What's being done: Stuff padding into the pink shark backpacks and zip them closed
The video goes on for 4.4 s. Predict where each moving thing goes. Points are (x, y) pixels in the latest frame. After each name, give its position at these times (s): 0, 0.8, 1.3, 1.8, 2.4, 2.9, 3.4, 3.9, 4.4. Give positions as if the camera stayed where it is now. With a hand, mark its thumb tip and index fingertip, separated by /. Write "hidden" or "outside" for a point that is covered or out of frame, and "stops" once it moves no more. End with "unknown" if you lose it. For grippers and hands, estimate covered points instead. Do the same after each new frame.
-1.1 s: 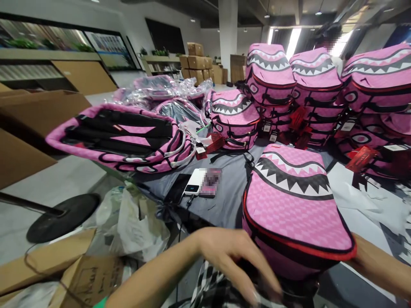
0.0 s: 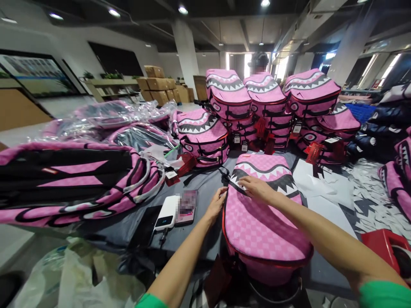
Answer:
pink shark backpack: (265, 214) (263, 198) (270, 198) (274, 210) (268, 200) (266, 201) (253, 196) (254, 195) (258, 196)
left hand: (228, 189)/(228, 190) (297, 241)/(290, 247) (306, 254)/(296, 248) (282, 260)/(279, 259) (240, 217)/(238, 207) (240, 213)/(238, 218) (288, 266)/(287, 261) (292, 255)/(289, 250) (304, 249)/(299, 251)

